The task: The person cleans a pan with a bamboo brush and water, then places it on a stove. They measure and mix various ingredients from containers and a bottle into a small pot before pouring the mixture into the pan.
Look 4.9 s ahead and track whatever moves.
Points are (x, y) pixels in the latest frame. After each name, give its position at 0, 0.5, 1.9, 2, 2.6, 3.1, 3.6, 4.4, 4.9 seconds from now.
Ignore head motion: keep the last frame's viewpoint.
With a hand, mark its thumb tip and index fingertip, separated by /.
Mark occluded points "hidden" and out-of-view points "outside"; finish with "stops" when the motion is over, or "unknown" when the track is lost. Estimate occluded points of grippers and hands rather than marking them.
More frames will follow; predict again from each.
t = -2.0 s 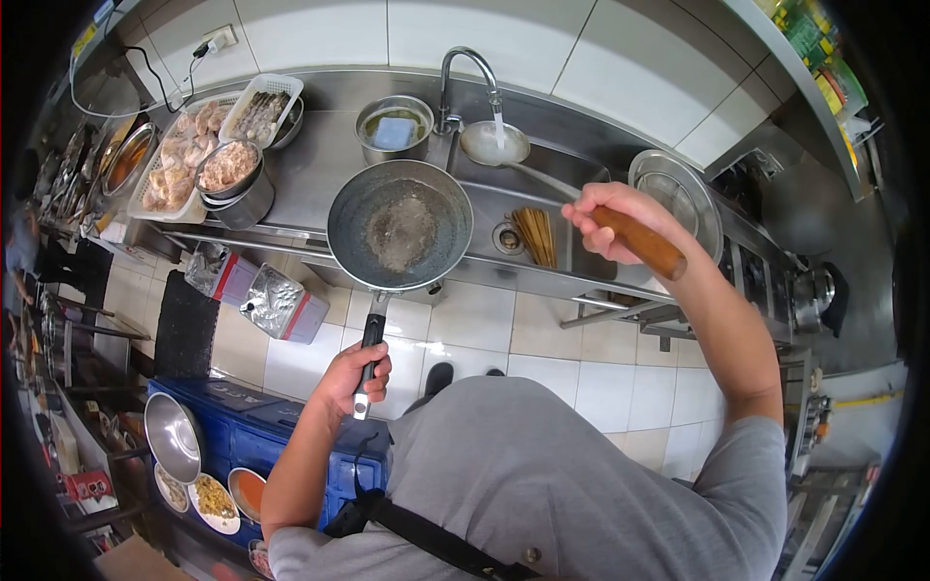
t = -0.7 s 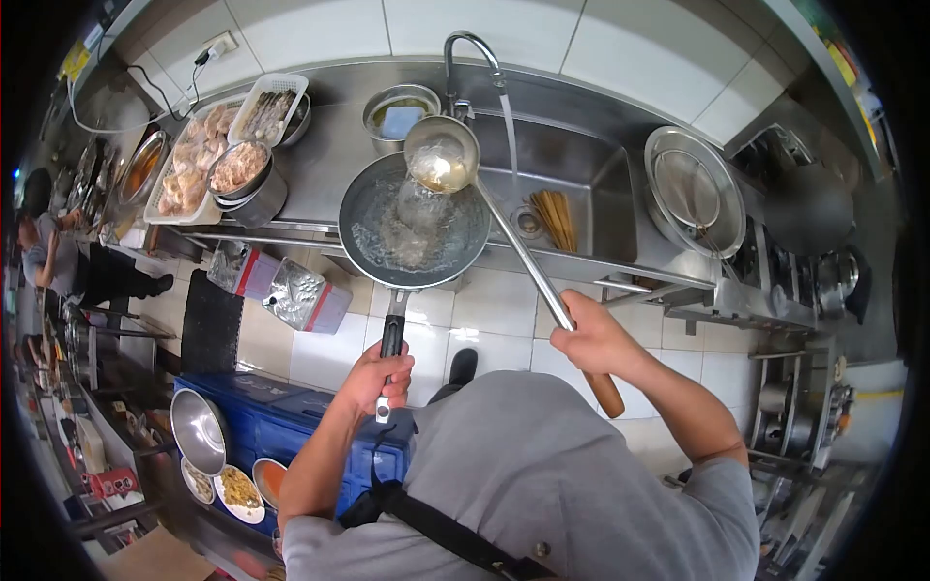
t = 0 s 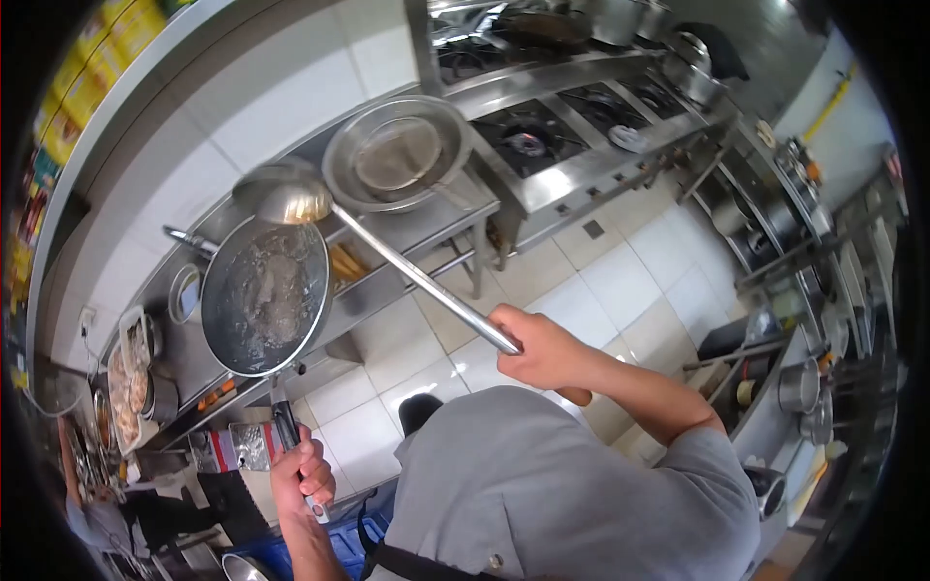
grey frying pan with black handle: (266, 295) (476, 133) (541, 114) (540, 115) stops
steel ladle with wooden handle: (414, 272) (645, 169) (605, 123) (608, 118) stops
left hand: (304, 445)/(300, 439) (483, 263)/(477, 260) (593, 166)/(587, 168) (592, 163)/(587, 166) (580, 325)/(575, 335) (580, 386)/(573, 394) (667, 422)/(651, 418) (506, 381)/(517, 381) unknown
right hand: (506, 356)/(498, 332) (677, 232)/(668, 220) (629, 143)/(629, 140) (630, 141)/(630, 137) (545, 223)/(543, 225) (464, 376)/(469, 369) (248, 237)/(249, 234) (217, 253)/(220, 259) unknown

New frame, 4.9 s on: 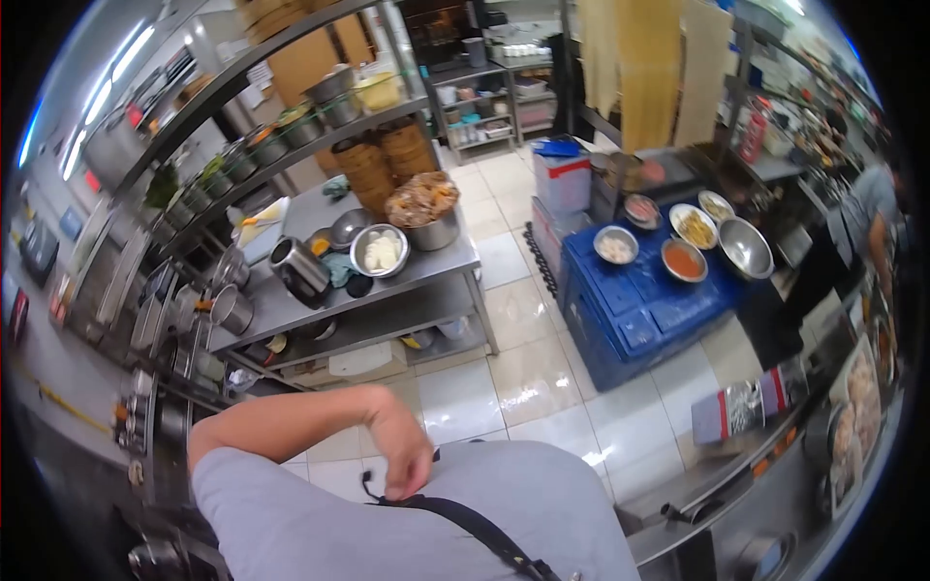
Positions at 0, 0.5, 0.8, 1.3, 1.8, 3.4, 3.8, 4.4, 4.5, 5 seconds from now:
large steel stockpot of utensils: hidden hidden hidden hidden hidden hidden hidden (164, 299) (174, 304) (191, 313)

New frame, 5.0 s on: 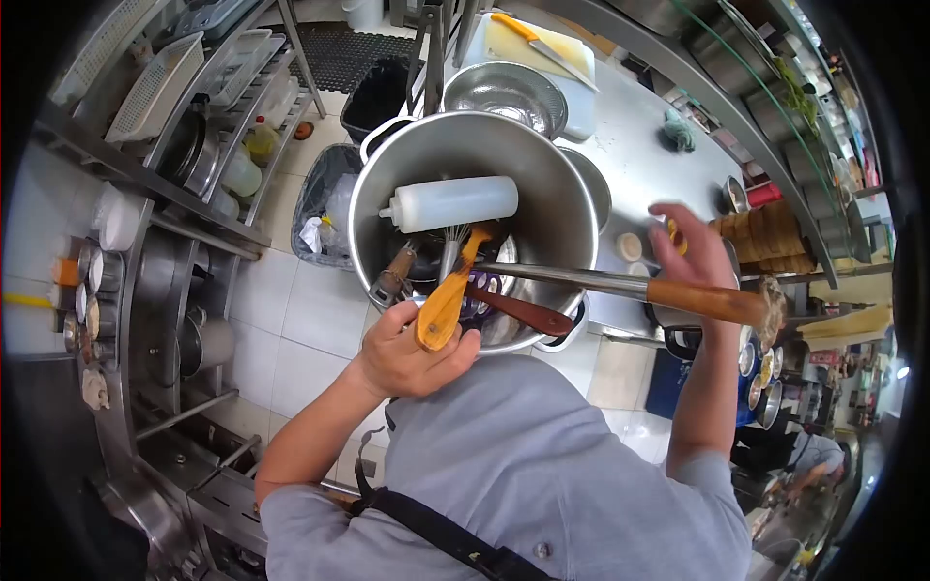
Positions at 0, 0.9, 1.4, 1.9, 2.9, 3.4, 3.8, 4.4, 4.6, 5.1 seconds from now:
large steel stockpot of utensils: (472, 232) (477, 225) (489, 229) (489, 229) (511, 228) (510, 233) (505, 231) (540, 249) (540, 249) (489, 220)
translucent empty squeeze bottle: (453, 203) (617, 120) (640, 186) stops
small steel measuring cup: hidden hidden hidden hidden hidden (544, 242) (498, 168) (521, 152) (576, 197) (544, 200)
light wooden spoon: (450, 290) (450, 290) (442, 225) (439, 202) (455, 276) stops
left hand: (466, 346)/(473, 339) (456, 359)/(458, 331) (418, 289)/(421, 267) (410, 249)/(407, 232) (437, 297)/(442, 283) (478, 227)/(456, 251) (400, 196)/(413, 228) (441, 167)/(440, 176) (563, 185)/(544, 201) (415, 242)/(398, 229)
right hand: (654, 233)/(656, 212) (628, 156)/(648, 91) (626, 188)/(646, 177) (646, 263)/(643, 251) (576, 244)/(568, 228) (570, 237)/(562, 217) (572, 234)/(561, 212) (587, 221)/(605, 163) (567, 211)/(567, 162) (550, 213)/(566, 196)

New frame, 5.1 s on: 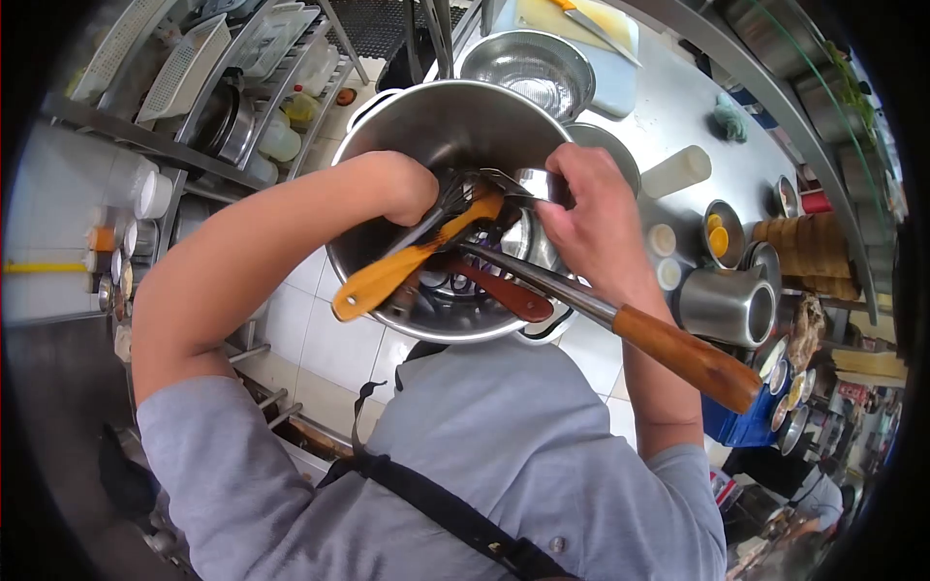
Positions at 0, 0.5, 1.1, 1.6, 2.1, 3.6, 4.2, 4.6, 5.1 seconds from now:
large steel stockpot of utensils: (453, 211) (464, 208) (466, 211) (457, 208) (435, 196) hidden hidden hidden hidden
small steel measuring cup: (535, 186) (535, 175) (404, 147) (261, 138) (283, 172) hidden hidden (197, 260) (183, 357)
left hand: (414, 221)/(400, 207) (438, 294)/(430, 292) (449, 320)/(446, 290) (259, 185)/(245, 161) (258, 185)/(310, 143) unknown
right hand: (543, 201)/(560, 183) (545, 194)/(560, 172) (564, 186)/(547, 136) (589, 261)/(585, 244) (537, 287)/(545, 289) unknown

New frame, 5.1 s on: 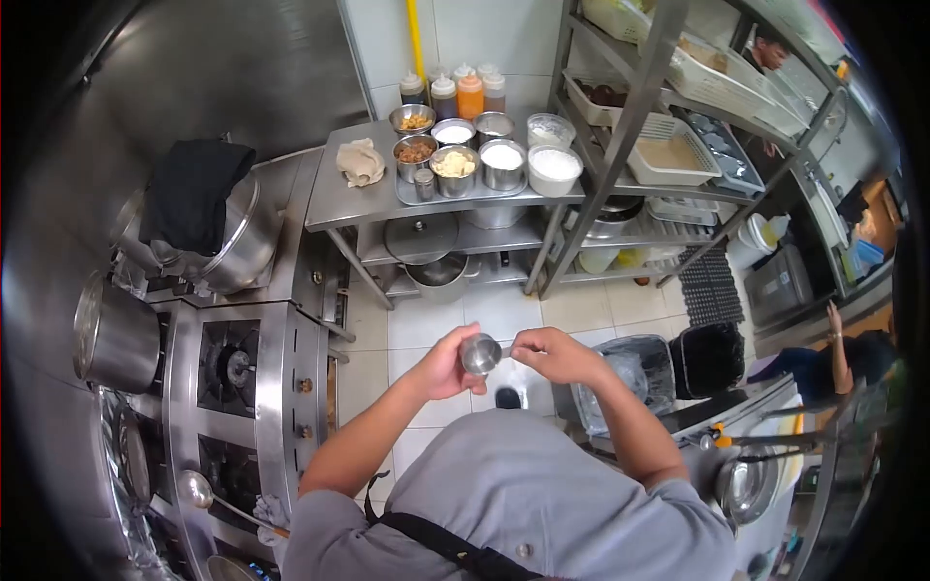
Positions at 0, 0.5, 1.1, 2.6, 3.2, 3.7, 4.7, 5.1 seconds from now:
small steel measuring cup: (481, 353) (518, 197) (542, 144) (428, 141) (366, 138) (413, 117) (720, 299) (766, 303)
left hand: (474, 330)/(493, 358) (468, 128)/(458, 127) (504, 87)/(488, 70) (432, 154)/(438, 159) (373, 151)/(378, 154) (415, 130)/(420, 134) (711, 290)/(705, 293) (755, 291)/(751, 290)
right hand: (515, 355)/(518, 358) (542, 215)/(533, 221) (560, 162)/(553, 165) (553, 106)/(556, 110) (562, 78)/(564, 81) (562, 108)/(564, 114) (710, 302)/(699, 300) (758, 303)/(758, 292)

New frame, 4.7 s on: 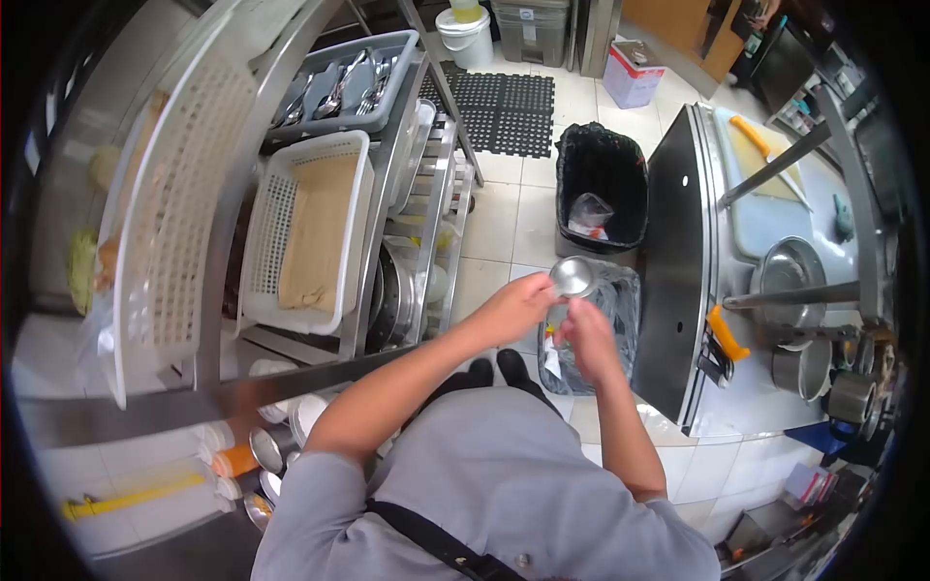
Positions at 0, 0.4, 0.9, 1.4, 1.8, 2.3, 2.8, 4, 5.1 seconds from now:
small steel measuring cup: (573, 276) (609, 157) (548, 90) (567, 89) (570, 109) (561, 106) (546, 103) (371, 426) (315, 528)
white soup spoon: hidden hidden hidden hidden hidden hidden hidden (343, 409) (247, 455)
left hand: (553, 290)/(552, 299) (584, 175)/(576, 175) (463, 60)/(462, 56) (289, 98)/(286, 104) (284, 101)/(280, 106) (283, 101)/(280, 107) (287, 97)/(285, 105) (373, 406)/(357, 404) (331, 537)/(323, 526)
right hand: (570, 301)/(556, 305) (600, 168)/(583, 155) (547, 98)/(542, 100) (566, 95)/(562, 97) (569, 114)/(563, 119) (559, 110)/(555, 114) (549, 106)/(547, 115) (384, 390)/(398, 391) (257, 450)/(263, 448)

